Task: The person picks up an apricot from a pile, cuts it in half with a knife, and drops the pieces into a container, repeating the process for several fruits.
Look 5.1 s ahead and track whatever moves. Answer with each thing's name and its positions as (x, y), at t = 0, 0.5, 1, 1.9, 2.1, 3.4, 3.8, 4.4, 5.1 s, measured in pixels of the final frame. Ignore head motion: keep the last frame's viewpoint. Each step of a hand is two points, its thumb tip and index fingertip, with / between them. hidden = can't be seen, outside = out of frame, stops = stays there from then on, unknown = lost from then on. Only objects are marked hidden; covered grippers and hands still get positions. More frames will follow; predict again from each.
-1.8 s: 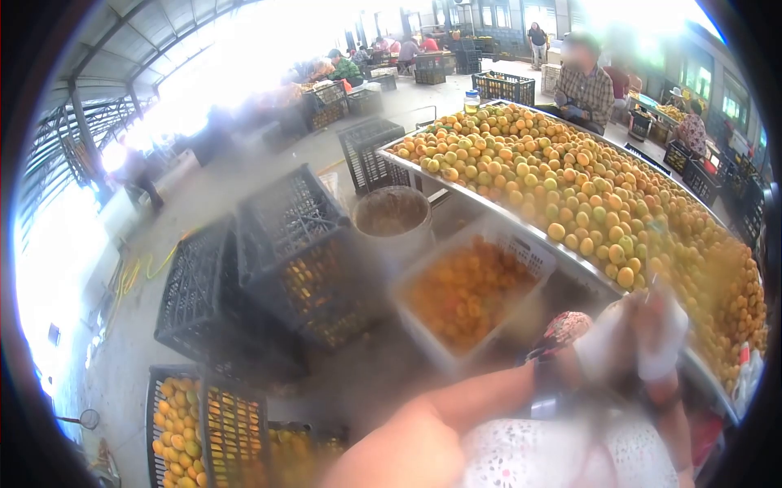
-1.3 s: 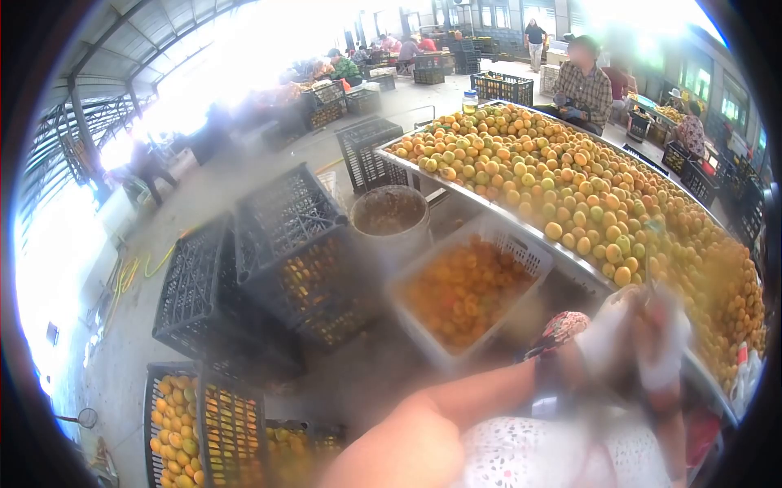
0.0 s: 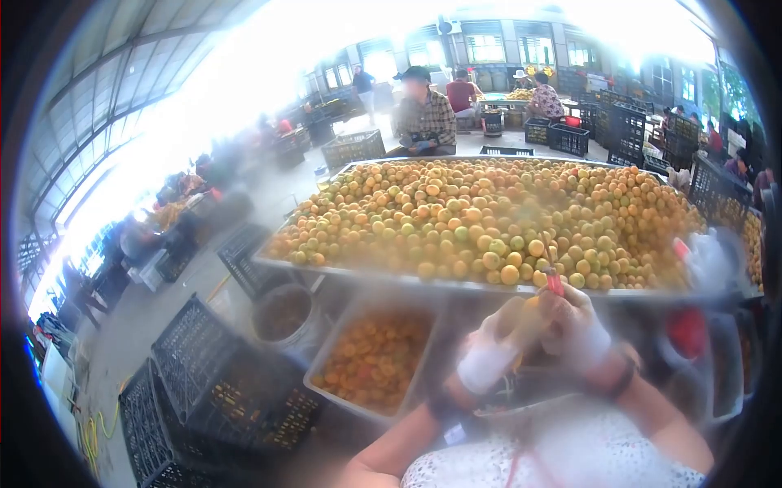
red-handled peeling knife: (551, 272) (550, 273) (531, 289) (554, 271) (562, 290) (619, 299) (620, 301) (619, 300) (597, 305)
apricot: (529, 317) (534, 320) (524, 322) (501, 326) (400, 324) hidden hidden hidden hidden
left hand: (538, 318)/(539, 317) (531, 316)/(536, 320) (523, 304)/(539, 311) (490, 320)/(497, 316) (397, 326)/(402, 316) (563, 236)/(561, 233) (569, 244)/(571, 234) (566, 243)/(563, 241) (533, 283)/(532, 263)
right hand: (548, 296)/(541, 304) (551, 293)/(545, 312) (534, 325)/(533, 298) (546, 298)/(542, 300) (564, 309)/(562, 307) (618, 314)/(614, 313) (621, 314)/(616, 315) (618, 312)/(613, 313) (599, 316)/(595, 313)

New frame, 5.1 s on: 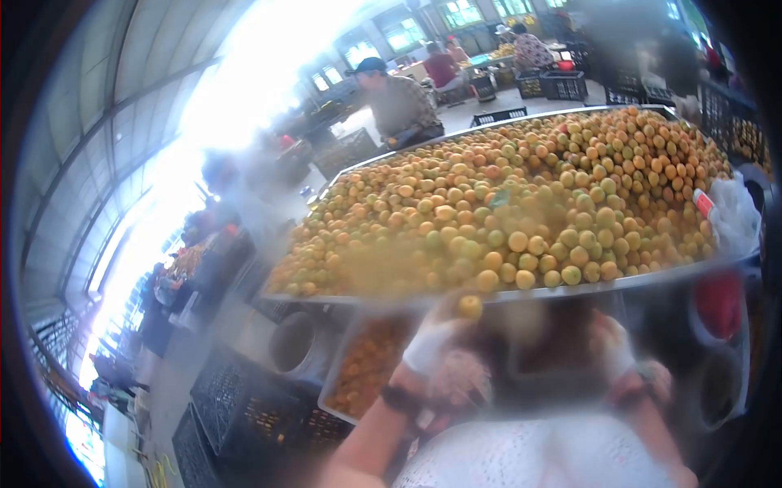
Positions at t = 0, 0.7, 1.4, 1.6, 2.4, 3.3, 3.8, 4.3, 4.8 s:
red-handled peeling knife: (593, 311) (411, 393) (397, 398) (395, 395) (383, 405) (380, 404) (403, 403) (408, 376) (407, 365)
apricot: (469, 307) (365, 387) (371, 401) (360, 405) (353, 422) (350, 393) (357, 379) (357, 369) (363, 376)
left hand: (473, 322)/(478, 290) (370, 411)/(364, 359) (380, 422)/(366, 380) (374, 420)/(354, 385) (363, 442)/(351, 396) (344, 418)/(353, 363) (378, 409)/(372, 375) (338, 371)/(355, 344) (352, 388)/(387, 370)
right hand: (595, 325)/(591, 321) (434, 415)/(433, 401) (393, 415)/(398, 400) (391, 412)/(395, 397) (389, 416)/(418, 449) (388, 422)/(394, 425) (404, 426)/(412, 416) (412, 398)/(414, 383) (421, 402)/(422, 392)

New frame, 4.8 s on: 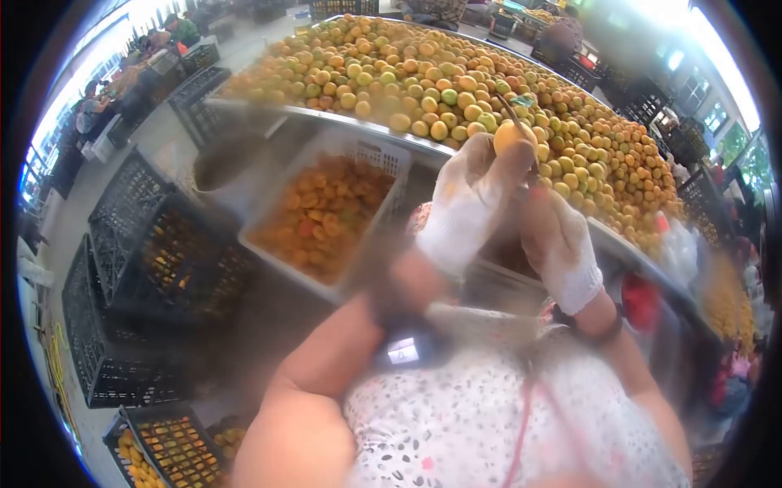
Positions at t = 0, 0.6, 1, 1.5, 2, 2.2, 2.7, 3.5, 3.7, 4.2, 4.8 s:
red-handled peeling knife: (529, 159) (521, 133) (497, 108) (456, 134) (450, 171) (450, 160) (545, 128) (543, 158) (548, 145) (543, 132) (571, 165)
apricot: (513, 140) (502, 169) (492, 170) (482, 180) (470, 191) (466, 195) (499, 174) (511, 173) (518, 171) (502, 186) (528, 168)
left hand: (527, 141)/(525, 150) (504, 177)/(500, 158) (478, 151)/(497, 127) (434, 137)/(480, 162) (476, 179)/(501, 185) (444, 158)/(481, 160) (466, 150)/(510, 171) (508, 182)/(511, 169) (519, 178)/(515, 171) (483, 175)/(513, 166) (520, 170)/(538, 178)
right hand: (535, 204)/(520, 199) (527, 163)/(518, 154) (510, 155)/(508, 129) (472, 154)/(476, 147) (460, 199)/(462, 178) (456, 203)/(460, 162) (522, 163)/(512, 153) (534, 180)/(527, 167) (539, 179)/(528, 163) (528, 193)/(523, 164) (555, 201)/(561, 169)

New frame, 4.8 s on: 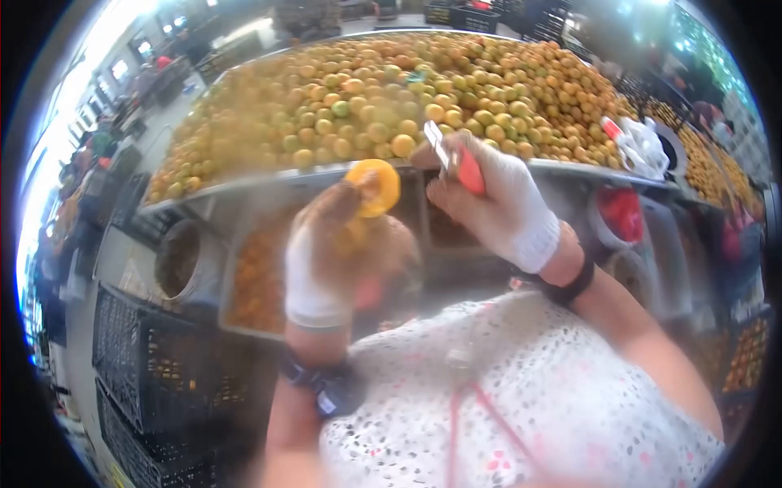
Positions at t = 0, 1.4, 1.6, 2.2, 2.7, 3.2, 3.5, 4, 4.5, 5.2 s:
red-handled peeling knife: (440, 146) (415, 173) (394, 207) (444, 148) (480, 146) (470, 153) (488, 143) (605, 162) (628, 196) (613, 195)
apricot: (371, 190) (394, 196) (373, 202) (320, 219) (257, 304) hidden hidden hidden hidden hidden
left hand: (362, 198)/(391, 194) (368, 186)/(396, 193) (407, 212)/(408, 207) (304, 218)/(326, 226) (247, 306)/(254, 306) (239, 295)/(245, 297) (242, 279)/(249, 278) (314, 151)/(328, 156) (530, 85)/(523, 94) (524, 93)/(527, 83)
right hand: (439, 196)/(430, 157) (431, 203)/(430, 184) (417, 219)/(403, 198) (448, 199)/(439, 166) (481, 173)/(484, 170) (473, 178)/(473, 171) (497, 167)/(503, 153) (604, 183)/(604, 176) (621, 207)/(622, 206) (606, 205)/(607, 202)

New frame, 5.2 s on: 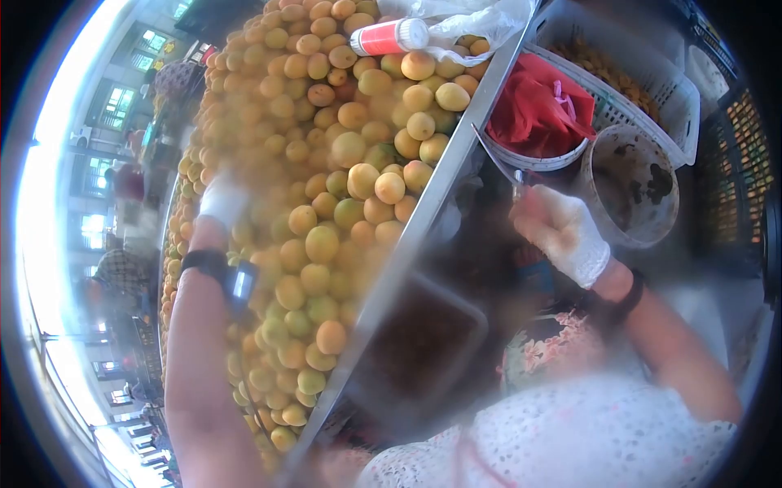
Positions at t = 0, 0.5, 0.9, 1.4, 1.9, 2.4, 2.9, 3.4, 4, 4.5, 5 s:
red-handled peeling knife: (518, 179) (512, 187) (520, 178) (482, 231) outside outside outside outside outside outside outside
apricot: hidden hidden hidden (209, 417) outside outside outside outside outside outside outside
left hand: (251, 193)/(241, 168) (253, 206)/(248, 181) (216, 304)/(212, 289) (189, 424)/(207, 395) outside outside outside outside outside outside outside
right hand: (523, 224)/(518, 211) (515, 222)/(513, 203) (521, 212)/(520, 193) (511, 255)/(483, 244) outside outside outside outside outside outside outside

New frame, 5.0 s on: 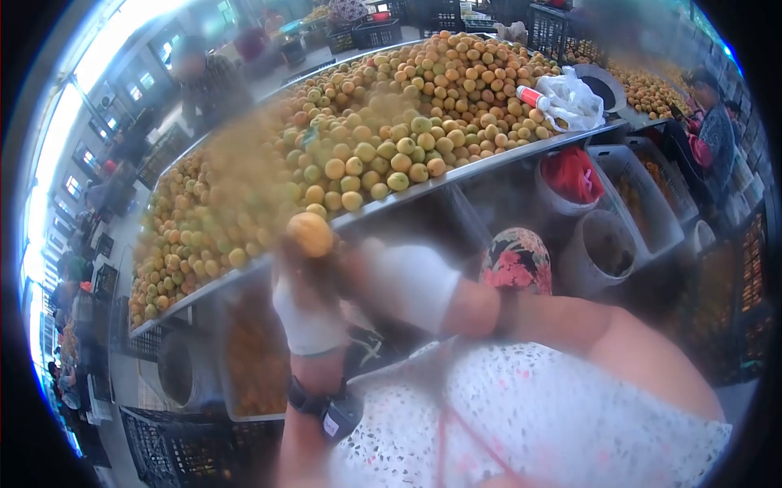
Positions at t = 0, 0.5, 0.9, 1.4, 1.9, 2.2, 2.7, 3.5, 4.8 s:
red-handled peeling knife: (338, 248) (344, 249) (343, 234) (341, 210) (340, 176) (325, 172) (280, 216) (349, 162) (430, 201)
apricot: (309, 234) (316, 228) (324, 207) (332, 212) (344, 235) (336, 241) (308, 272) (336, 262) (348, 270)
left hand: (272, 238)/(308, 224) (304, 229)/(316, 214) (314, 210)/(345, 206) (314, 207)/(349, 210) (361, 244)/(348, 201) (349, 265)/(308, 209) (270, 247)/(315, 225) (309, 251)/(338, 245) (358, 276)/(362, 233)
right hand: (354, 279)/(365, 266) (353, 274)/(364, 267) (347, 255)/(357, 249) (354, 250)/(359, 243) (363, 214)/(366, 205) (331, 232)/(321, 208) (289, 245)/(301, 237) (351, 182)/(345, 188) (376, 208)/(387, 247)

